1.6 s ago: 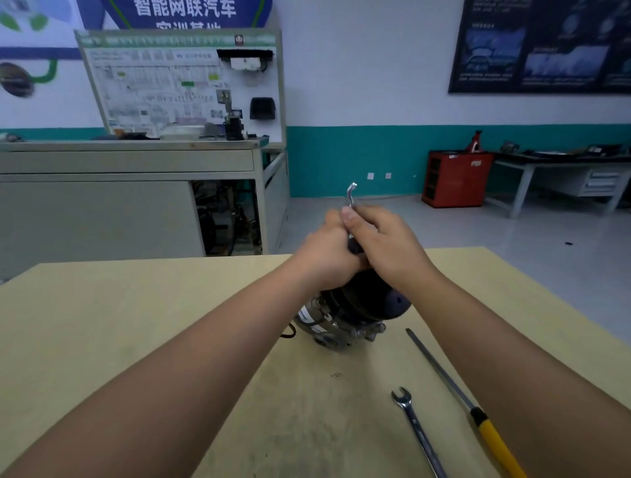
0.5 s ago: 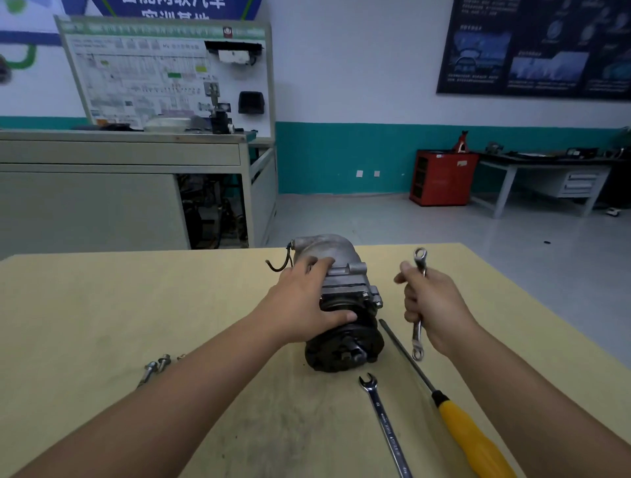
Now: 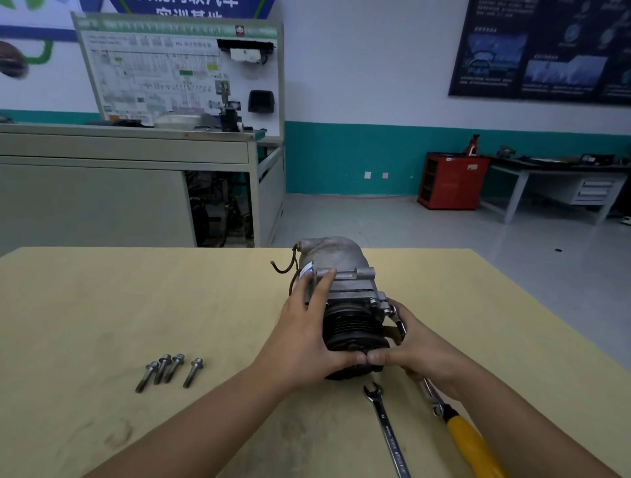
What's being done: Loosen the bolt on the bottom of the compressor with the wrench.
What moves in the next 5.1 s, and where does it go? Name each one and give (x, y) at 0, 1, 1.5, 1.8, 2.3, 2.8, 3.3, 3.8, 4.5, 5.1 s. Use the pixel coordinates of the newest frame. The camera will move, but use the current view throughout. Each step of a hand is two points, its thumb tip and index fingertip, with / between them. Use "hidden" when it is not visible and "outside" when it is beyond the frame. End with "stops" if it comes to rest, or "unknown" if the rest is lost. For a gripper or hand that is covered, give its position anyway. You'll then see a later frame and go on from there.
metal compressor with black pulley: (342, 303) (334, 316) (326, 315) (317, 277) (292, 271) stops
offset box-end wrench: (416, 359) (427, 371) (427, 340) (416, 290) (379, 285) (335, 327) (310, 331) (333, 281) (382, 278) (380, 261)
left hand: (368, 358)/(335, 263) (354, 344)/(322, 278) (342, 290)/(306, 258) (340, 215)/(301, 242) (294, 205)/(266, 246) (290, 201)/(264, 241) (287, 201)/(264, 235) (288, 200)/(285, 214) (288, 200)/(284, 221) (286, 200)/(289, 223)
right hand: (358, 361)/(369, 296) (356, 336)/(368, 337) (347, 287)/(364, 310) (358, 234)/(361, 258) (352, 246)/(343, 272) (311, 286)/(310, 306) (296, 285)/(287, 305) (310, 278)/(350, 295) (364, 264)/(382, 289) (368, 258)/(375, 267)

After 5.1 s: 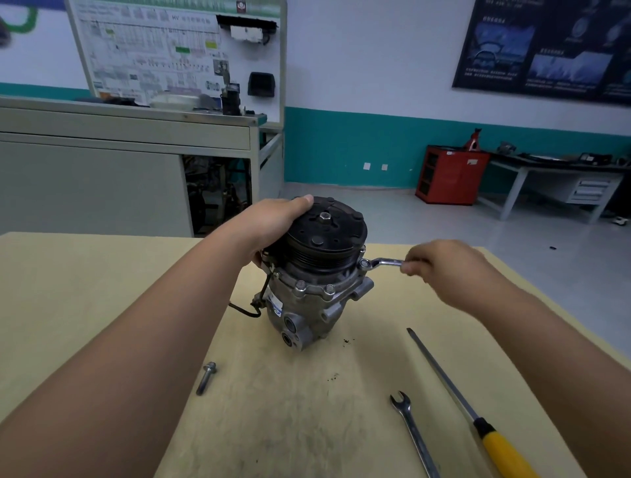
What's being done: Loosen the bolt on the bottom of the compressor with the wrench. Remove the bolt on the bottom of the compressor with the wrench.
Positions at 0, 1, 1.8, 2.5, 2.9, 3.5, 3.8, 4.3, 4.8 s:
metal compressor with black pulley: (313, 273) (313, 274) (312, 277) (309, 291) (339, 317) (357, 376) (360, 383) (362, 418) (349, 438)
offset box-end wrench: (413, 263) (414, 267) (421, 220) (439, 437) stops
open-end wrench: (419, 443) (419, 443) (419, 443) (419, 443) (419, 443) (419, 443) (419, 443) (426, 458) (469, 442)
left hand: (312, 192)/(310, 217) (308, 196)/(309, 223) (308, 197)/(310, 222) (299, 212)/(307, 223) (344, 272)/(346, 253) (387, 382)/(369, 312) (375, 402)/(348, 317) outside/(334, 375) (266, 391)/(279, 399)
right hand: (398, 258)/(404, 268) (390, 255)/(398, 267) (398, 222)/(404, 230) (323, 296)/(332, 265) (365, 340)/(373, 302) (375, 406)/(389, 388) (458, 438)/(460, 453) outside/(430, 473) (476, 460)/outside

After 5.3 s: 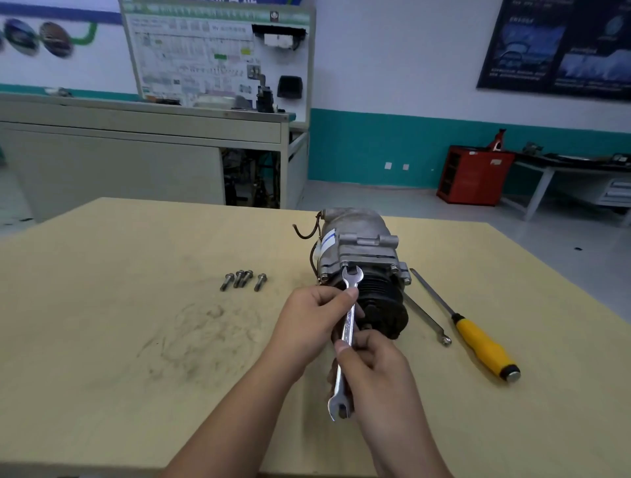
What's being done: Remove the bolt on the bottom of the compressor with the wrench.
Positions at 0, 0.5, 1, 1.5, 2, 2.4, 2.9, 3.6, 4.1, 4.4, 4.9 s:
open-end wrench: (346, 340) (334, 336) (332, 331) (340, 329) (340, 329) (339, 361) (343, 322) (380, 328) (378, 326) (375, 325) (373, 324)
left hand: (356, 286)/(361, 317) (346, 285)/(345, 318) (346, 282)/(337, 315) (353, 278)/(351, 312) (350, 279)/(351, 314) (349, 307)/(346, 338) (344, 324)/(344, 360) (364, 290)/(376, 315) (360, 291)/(363, 315) (361, 285)/(364, 314) (369, 298)/(382, 320)
right hand: (335, 344)/(330, 355) (321, 344)/(311, 357) (318, 337)/(307, 353) (331, 331)/(314, 349) (330, 331)/(311, 347) (349, 341)/(342, 292) (352, 367)/(339, 374) (382, 345)/(364, 367) (378, 340)/(362, 363) (371, 336)/(358, 363) (376, 335)/(355, 364)

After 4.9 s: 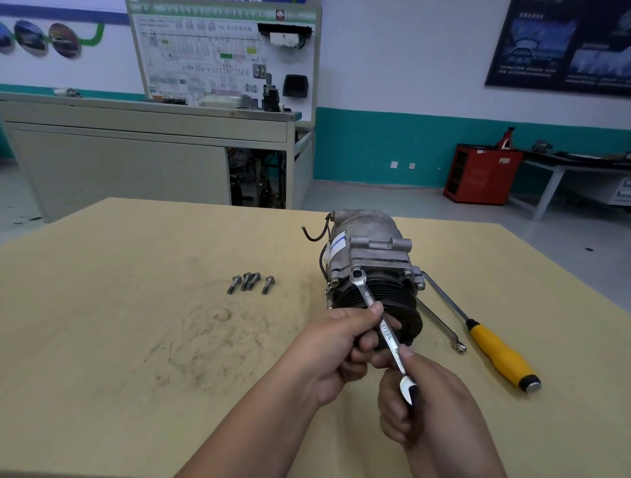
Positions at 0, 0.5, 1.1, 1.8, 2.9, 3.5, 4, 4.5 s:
open-end wrench: (385, 330) (389, 330) (362, 330) (370, 337) (387, 331) (385, 334) (370, 330) (373, 334)
left hand: (382, 304)/(397, 327) (381, 300)/(393, 323) (364, 301)/(381, 339) (369, 302)/(363, 337) (376, 304)/(387, 328) (383, 293)/(383, 334) (363, 302)/(381, 328) (370, 301)/(388, 336)
right hand: (391, 344)/(369, 375) (422, 364)/(393, 355) (343, 343)/(339, 366) (361, 351)/(358, 380) (393, 328)/(377, 346) (384, 321)/(375, 353) (369, 329)/(353, 350) (375, 342)/(356, 363)

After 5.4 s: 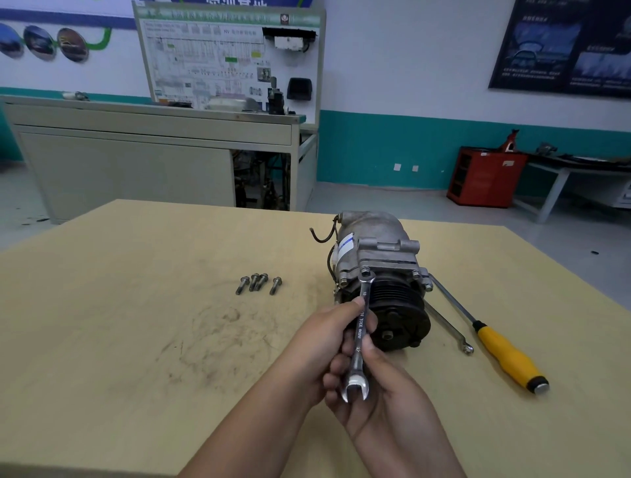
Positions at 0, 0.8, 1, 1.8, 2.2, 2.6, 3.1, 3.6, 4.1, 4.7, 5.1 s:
open-end wrench: (361, 331) (372, 337) (381, 334) (367, 324) (360, 332) (374, 339) (384, 332) (374, 337) (366, 330) (382, 334) (384, 335)
left hand: (362, 295)/(372, 331) (378, 309)/(382, 325) (381, 306)/(391, 323) (370, 297)/(385, 319) (365, 306)/(379, 322) (376, 306)/(382, 321) (381, 302)/(399, 320) (381, 294)/(382, 316) (369, 301)/(381, 319) (379, 300)/(393, 318) (379, 301)/(393, 319)
right hand: (356, 339)/(334, 352) (364, 352)/(357, 363) (386, 333)/(360, 356) (368, 326)/(340, 335) (352, 340)/(336, 349) (363, 347)/(358, 359) (381, 331)/(375, 348) (362, 324)/(361, 337) (363, 329)/(347, 342) (374, 334)/(367, 350) (383, 334)/(359, 339)

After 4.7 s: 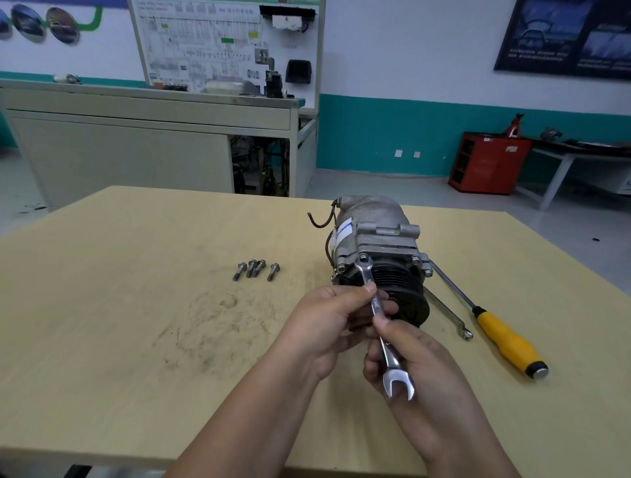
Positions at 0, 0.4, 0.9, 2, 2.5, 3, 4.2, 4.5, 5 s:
open-end wrench: (380, 319) (382, 320) (386, 320) (380, 319) (375, 321) (373, 322) (355, 320) (348, 319) (347, 314)
left hand: (377, 285)/(392, 303) (377, 286)/(391, 304) (380, 283)/(392, 299) (373, 273)/(392, 300) (371, 281)/(392, 306) (369, 281)/(392, 307) (364, 279)/(377, 309) (359, 280)/(368, 312) (357, 277)/(367, 309)
right hand: (371, 319)/(365, 335) (381, 319)/(356, 324) (388, 320)/(366, 326) (370, 308)/(364, 313) (368, 313)/(352, 328) (364, 314)/(352, 334) (347, 318)/(320, 334) (340, 319)/(313, 332) (342, 315)/(313, 328)

